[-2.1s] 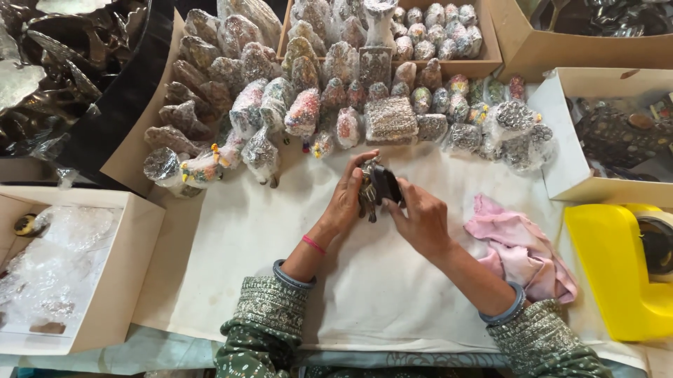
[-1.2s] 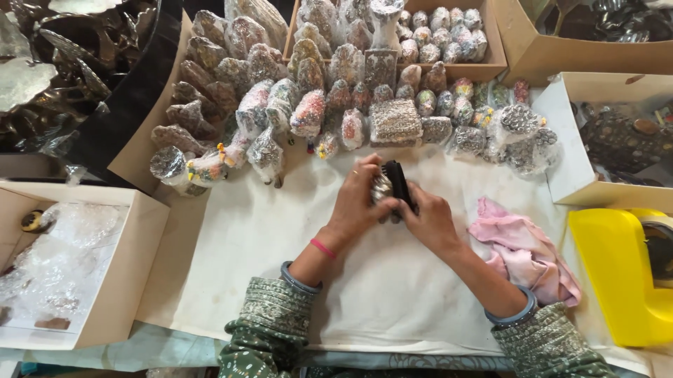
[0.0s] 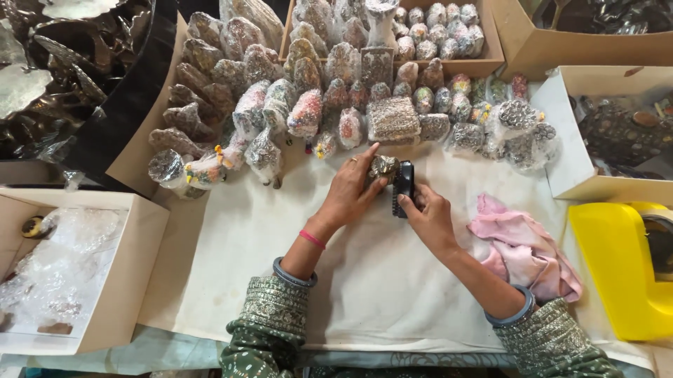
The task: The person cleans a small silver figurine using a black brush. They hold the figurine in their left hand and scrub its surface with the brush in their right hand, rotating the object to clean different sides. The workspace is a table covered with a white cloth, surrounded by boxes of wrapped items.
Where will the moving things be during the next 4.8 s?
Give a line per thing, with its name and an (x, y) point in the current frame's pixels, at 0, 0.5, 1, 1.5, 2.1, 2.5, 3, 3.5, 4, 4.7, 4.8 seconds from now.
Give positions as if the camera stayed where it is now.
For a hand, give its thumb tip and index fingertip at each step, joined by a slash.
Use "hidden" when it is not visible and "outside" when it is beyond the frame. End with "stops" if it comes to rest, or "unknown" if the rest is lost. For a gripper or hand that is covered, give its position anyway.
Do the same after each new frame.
black brush: (404, 188) (399, 192) (396, 184) (400, 185) (394, 188) (405, 186) (403, 193) (410, 183) (420, 180) (413, 183) (413, 189)
left hand: (384, 178)/(374, 144) (376, 187)/(370, 149) (376, 189)/(355, 136) (374, 189)/(371, 156) (376, 190)/(373, 166) (378, 189)/(372, 165) (383, 200)/(380, 172) (385, 205)/(383, 176) (382, 205)/(386, 176) (383, 192)/(380, 162) (383, 196)/(381, 162)
right hand: (400, 196)/(404, 190) (395, 201)/(399, 195) (406, 194)/(413, 178) (416, 187)/(405, 173) (415, 184)/(400, 178) (418, 186)/(410, 178) (416, 198)/(405, 186) (425, 184)/(415, 173) (426, 188)/(430, 170) (411, 191)/(416, 169) (410, 196)/(420, 171)

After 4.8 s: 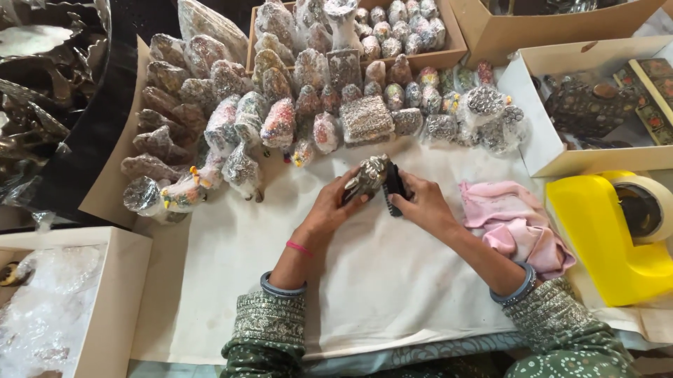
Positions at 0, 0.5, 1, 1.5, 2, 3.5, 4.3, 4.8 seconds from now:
black brush: (394, 188) (403, 178) (385, 192) (394, 178) (382, 185) (386, 188) (387, 178) (381, 196)
right hand: (393, 196)/(399, 170) (401, 192)/(416, 161) (388, 205)/(388, 175) (397, 193)/(396, 162) (388, 202)/(384, 169) (384, 191)/(386, 175) (408, 172)/(396, 160) (399, 190)/(387, 187)

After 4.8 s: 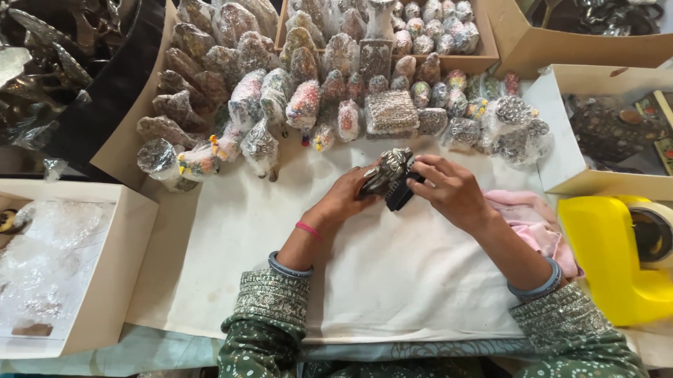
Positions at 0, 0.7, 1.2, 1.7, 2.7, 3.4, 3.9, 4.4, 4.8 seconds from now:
black brush: (403, 190) (401, 186) (387, 167) (386, 172) (381, 176) (389, 155) (392, 132) (391, 141) (410, 168)
left hand: (379, 201)/(385, 159) (376, 200)/(386, 155) (383, 196)/(388, 155) (381, 195)/(386, 157) (380, 193)/(388, 161) (383, 193)/(383, 177) (384, 193)/(387, 160) (385, 195)/(389, 156) (383, 194)/(393, 161)
right hand: (422, 187)/(411, 182) (419, 189)/(415, 175) (410, 165)/(392, 153) (400, 161)/(383, 163) (393, 167)/(382, 164) (419, 140)/(395, 136) (411, 150)/(399, 130) (399, 160)/(401, 140) (424, 196)/(423, 167)

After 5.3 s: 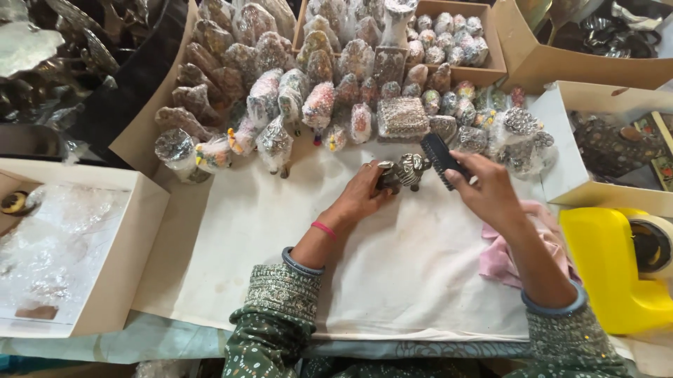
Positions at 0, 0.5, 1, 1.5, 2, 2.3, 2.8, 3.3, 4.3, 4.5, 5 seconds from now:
silver lion figurine: (403, 172) (395, 170) (409, 172) (409, 169) (411, 173) (413, 173) (412, 187) (406, 179) (392, 180) (395, 178) (403, 183)
black brush: (445, 161) (440, 178) (423, 189) (402, 205) (425, 192) (447, 176) (430, 186) (443, 173) (432, 184) (434, 186) (443, 189)
left hand: (391, 194)/(392, 170) (391, 191)/(365, 139) (393, 194)/(402, 148) (388, 188)/(401, 148) (408, 191)/(405, 147) (414, 184)/(404, 147) (406, 215)/(426, 157) (394, 202)/(397, 144) (405, 198)/(396, 166) (406, 196)/(393, 165) (410, 201)/(401, 169)
right hand: (449, 172)/(452, 150) (444, 186)/(445, 172) (417, 199)/(421, 194) (399, 216)/(407, 212) (416, 201)/(420, 202) (436, 187)/(455, 169) (426, 198)/(437, 176) (438, 191)/(468, 159) (434, 205)/(441, 178) (434, 203)/(445, 179) (436, 206)/(445, 184)

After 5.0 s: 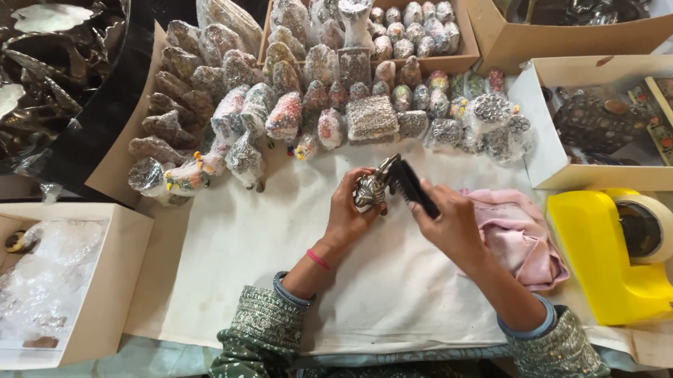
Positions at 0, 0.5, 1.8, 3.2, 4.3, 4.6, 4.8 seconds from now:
black brush: (415, 188) (415, 176) (415, 178) (396, 193) (396, 192) (393, 193) (416, 190)
right hand: (410, 207)/(417, 183) (414, 191)/(425, 169) (421, 195)/(421, 169) (397, 213)/(405, 186) (400, 213)/(405, 180) (397, 210)/(399, 178) (417, 209)/(412, 179)

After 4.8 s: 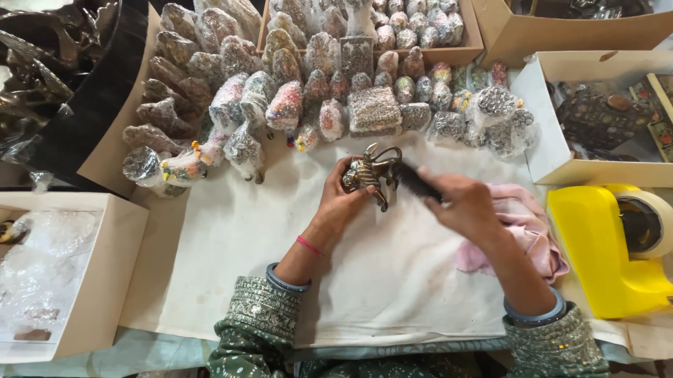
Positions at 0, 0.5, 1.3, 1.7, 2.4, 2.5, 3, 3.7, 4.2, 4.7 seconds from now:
black brush: (417, 182) (415, 167) (379, 191) (382, 210) (386, 188) (385, 184) (395, 172) (395, 194) (376, 199) (370, 212)
left hand: (373, 189)/(363, 159) (373, 192)/(369, 158) (344, 164)/(363, 143) (326, 158)/(349, 140) (322, 157)/(362, 149) (321, 157)/(361, 150) (339, 155)/(359, 153) (348, 158)/(364, 148) (348, 159)/(364, 148) (338, 157)/(361, 156)
right hand: (418, 201)/(414, 171) (428, 186)/(420, 167) (385, 208)/(387, 177) (387, 224)/(381, 195) (394, 200)/(385, 175) (399, 196)/(386, 173) (404, 188)/(399, 163) (417, 198)/(391, 185) (401, 193)/(380, 184) (392, 215)/(370, 202)

